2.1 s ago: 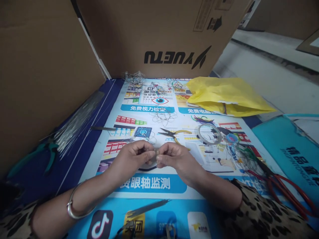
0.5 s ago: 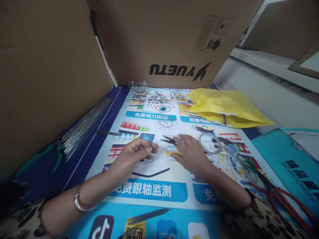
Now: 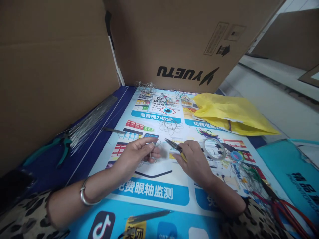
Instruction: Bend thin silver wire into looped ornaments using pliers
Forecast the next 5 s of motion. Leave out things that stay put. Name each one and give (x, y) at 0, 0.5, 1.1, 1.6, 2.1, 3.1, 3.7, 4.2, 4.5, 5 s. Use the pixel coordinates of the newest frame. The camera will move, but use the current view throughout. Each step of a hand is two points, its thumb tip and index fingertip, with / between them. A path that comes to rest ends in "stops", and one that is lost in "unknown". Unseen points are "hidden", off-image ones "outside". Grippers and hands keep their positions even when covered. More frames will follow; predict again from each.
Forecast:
yellow-handled needle-nose pliers: (180, 150) (174, 159) (173, 161) (172, 164) (174, 167) (168, 166) (168, 166) (171, 172) (174, 175) (187, 159)
thin silver wire piece: (152, 150) (153, 151) (153, 154) (155, 153) (156, 155) (154, 155) (155, 155) (158, 158) (160, 168) hidden
left hand: (157, 144)/(157, 142) (156, 143)/(154, 150) (158, 146)/(155, 152) (157, 147)/(156, 154) (155, 152)/(156, 158) (158, 150)/(156, 156) (158, 151)/(155, 157) (157, 155)/(156, 161) (160, 163)/(161, 165) (160, 206)/(158, 200)
right hand: (175, 153)/(177, 147) (172, 163)/(173, 155) (176, 161)/(171, 157) (170, 168)/(172, 164) (170, 171)/(172, 171) (175, 164)/(168, 159) (174, 165)/(168, 160) (167, 175)/(169, 172) (170, 176)/(174, 180) (187, 162)/(189, 165)

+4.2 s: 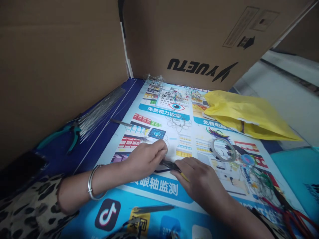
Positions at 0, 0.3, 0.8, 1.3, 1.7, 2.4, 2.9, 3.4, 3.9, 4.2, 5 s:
yellow-handled needle-nose pliers: (178, 169) (181, 172) (195, 157) (196, 164) (184, 164) (182, 167) (182, 167) (188, 163) (192, 162) (183, 172) (180, 154)
thin silver wire piece: (165, 153) (167, 164) hidden hidden hidden hidden hidden hidden hidden hidden hidden
thin silver wire piece: hidden hidden hidden hidden hidden hidden (173, 171) (174, 172) (172, 174) (162, 164) (163, 146)
left hand: (164, 151)/(163, 157) (167, 159)/(168, 161) (165, 200)/(163, 195) (155, 204)/(160, 208) (156, 202)/(160, 205) (160, 197)/(163, 199) (167, 172)/(167, 174) (160, 175)/(156, 180) (155, 171)/(153, 175) (152, 154)/(147, 158) (157, 149)/(157, 153)
right hand: (174, 171)/(176, 169) (176, 173)/(180, 178) (194, 161)/(196, 163) (194, 166)/(197, 164) (181, 170)/(183, 168) (179, 175)/(180, 174) (178, 175)/(179, 176) (185, 170)/(182, 168) (189, 170)/(185, 168) (185, 176)/(180, 175) (177, 155)/(175, 155)

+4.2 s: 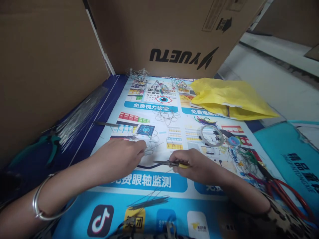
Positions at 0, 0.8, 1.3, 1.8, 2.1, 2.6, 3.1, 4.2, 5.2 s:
yellow-handled needle-nose pliers: (173, 164) (169, 147) (167, 147) (167, 144) (168, 141) (165, 147) (165, 145) stops
thin silver wire piece: (152, 160) (152, 142) (151, 141) (156, 144) (156, 145) (155, 146) stops
left hand: (141, 152)/(137, 157) (145, 146)/(146, 150) (148, 150)/(150, 150) (144, 149)/(150, 151) (147, 145)/(151, 149) (145, 148)/(152, 149) (146, 143)/(152, 146) (157, 148)/(150, 151) (157, 145)/(153, 151)
right hand: (176, 168)/(171, 167) (166, 149)/(164, 149) (166, 151)/(164, 152) (165, 151)/(164, 152) (163, 149)/(163, 149) (164, 153)/(164, 155) (158, 155)/(161, 153) (159, 150)/(161, 148) (158, 150)/(160, 149)

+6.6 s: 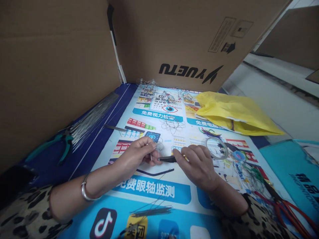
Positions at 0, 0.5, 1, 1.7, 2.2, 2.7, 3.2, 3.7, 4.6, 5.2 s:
yellow-handled needle-nose pliers: (175, 159) (176, 158) (177, 154) (170, 161) (170, 161) (171, 162) (173, 164) (190, 156) (185, 160) (177, 165)
thin silver wire piece: (158, 151) (160, 150) (158, 151) (157, 153) (156, 153) (159, 153) (163, 161) hidden hidden hidden
left hand: (158, 143)/(154, 150) (158, 146)/(156, 152) (158, 144)/(154, 151) (160, 146)/(155, 153) (161, 146)/(155, 153) (159, 151)/(157, 158) (160, 159)/(160, 161) (150, 182)/(156, 182) (149, 177)/(157, 175) (145, 181)/(147, 184)
right hand: (179, 156)/(175, 152) (177, 157)/(175, 157) (176, 155)/(175, 153) (174, 159)/(169, 154) (174, 159)/(168, 155) (171, 162)/(171, 161) (171, 165)/(172, 164) (189, 158)/(194, 161) (182, 164)/(184, 162) (173, 169)/(176, 169)

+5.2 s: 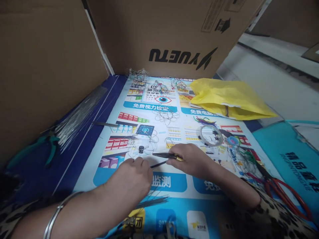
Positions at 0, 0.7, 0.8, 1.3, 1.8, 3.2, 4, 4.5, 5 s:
yellow-handled needle-nose pliers: (172, 156) (171, 156) (171, 156) (175, 157) (172, 161) (169, 151) (167, 152) (168, 150) (168, 141)
thin silver wire piece: (155, 161) (155, 161) (155, 161) (157, 161) (156, 162) (154, 149) (159, 155) (159, 156) (155, 148)
left hand: (141, 175)/(143, 178) (138, 177)/(143, 180) (139, 175)/(143, 179) (139, 175)/(145, 176) (139, 173)/(146, 176) (147, 160)/(151, 161) (153, 160)/(155, 159) (149, 158)/(157, 157) (154, 151)/(153, 153)
right hand: (168, 160)/(171, 159) (168, 161)/(171, 160) (168, 161)/(171, 160) (173, 161)/(174, 159) (177, 156)/(180, 163) (165, 155)/(167, 157) (163, 165)/(164, 164) (162, 162)/(164, 161) (158, 150)/(160, 150)

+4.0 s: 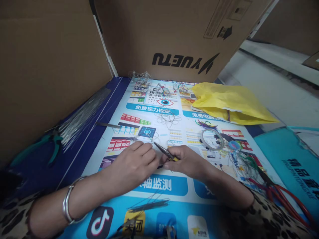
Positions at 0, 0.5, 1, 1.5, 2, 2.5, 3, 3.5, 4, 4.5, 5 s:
yellow-handled needle-nose pliers: (169, 155) (169, 153) (170, 143) (170, 142) (171, 143) (165, 149) (167, 149) (167, 149) (169, 152) stops
thin silver wire piece: (160, 157) (161, 158) (157, 150) (156, 149) (158, 148) (155, 150) (157, 151) (156, 152) (152, 144) (149, 148) (150, 148)
left hand: (154, 162)/(156, 161) (150, 160)/(159, 159) (156, 153)/(155, 155) (157, 150)/(153, 153) (157, 150)/(153, 153) (156, 150)/(150, 153) (155, 153)/(149, 157) (157, 153)/(150, 157) (152, 143)/(151, 150) (152, 139)/(149, 147) (152, 140)/(150, 149)
right hand: (165, 167)/(165, 166) (163, 165)/(165, 163) (160, 152)/(162, 152) (160, 149)/(161, 150) (162, 150)/(162, 151) (157, 158)/(160, 158) (158, 156)/(161, 157) (158, 155)/(162, 158) (161, 155)/(164, 156) (176, 151)/(169, 148) (175, 151)/(168, 148)

